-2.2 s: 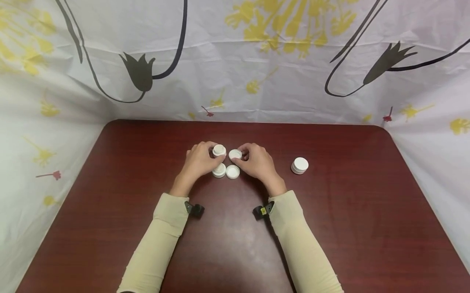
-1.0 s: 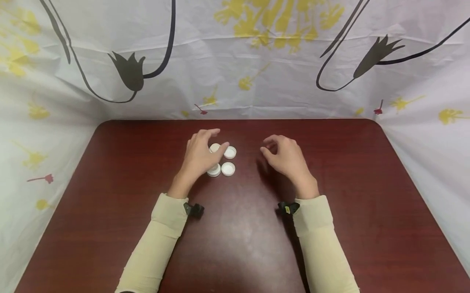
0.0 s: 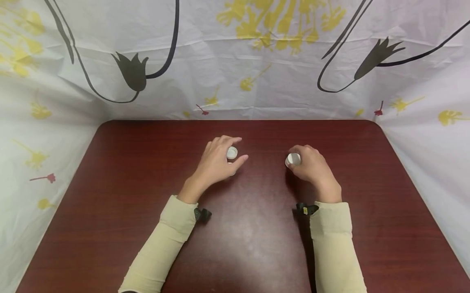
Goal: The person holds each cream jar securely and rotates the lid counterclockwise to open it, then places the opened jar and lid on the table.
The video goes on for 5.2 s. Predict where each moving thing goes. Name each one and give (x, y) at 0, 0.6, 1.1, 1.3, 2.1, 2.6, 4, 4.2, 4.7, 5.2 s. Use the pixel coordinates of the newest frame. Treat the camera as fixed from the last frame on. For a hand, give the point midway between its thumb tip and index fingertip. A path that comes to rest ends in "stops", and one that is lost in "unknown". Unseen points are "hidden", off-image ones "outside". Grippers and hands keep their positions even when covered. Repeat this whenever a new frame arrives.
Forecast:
small white cream jar: (292, 163) (274, 157) (249, 155) (244, 154) (240, 154) stops
round white jar lid: (294, 159) (278, 154) (254, 152) (249, 151) (244, 150) stops
right hand: (293, 158) (279, 155) (256, 153) (251, 152) (248, 149) (247, 148) (245, 150) (245, 151) (245, 150) (247, 147)

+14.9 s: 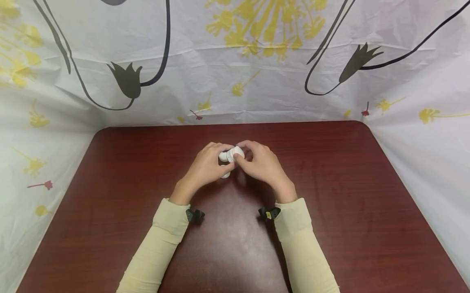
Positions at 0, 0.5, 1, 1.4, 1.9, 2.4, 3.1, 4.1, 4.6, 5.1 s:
small white cream jar: (231, 156) (231, 156) (232, 155) (232, 156) (232, 156) (232, 156) (231, 157) (233, 156) (236, 160) (238, 168)
round white jar lid: (237, 153) (237, 153) (237, 152) (238, 152) (238, 153) (238, 152) (238, 153) (242, 150) (246, 150) (253, 164)
left hand: (240, 157) (239, 157) (240, 156) (241, 156) (241, 157) (241, 157) (241, 156) (240, 158) (242, 160) (244, 169)
right hand: (240, 152) (239, 150) (241, 149) (240, 151) (240, 151) (241, 148) (239, 152) (242, 148) (249, 151) (255, 163)

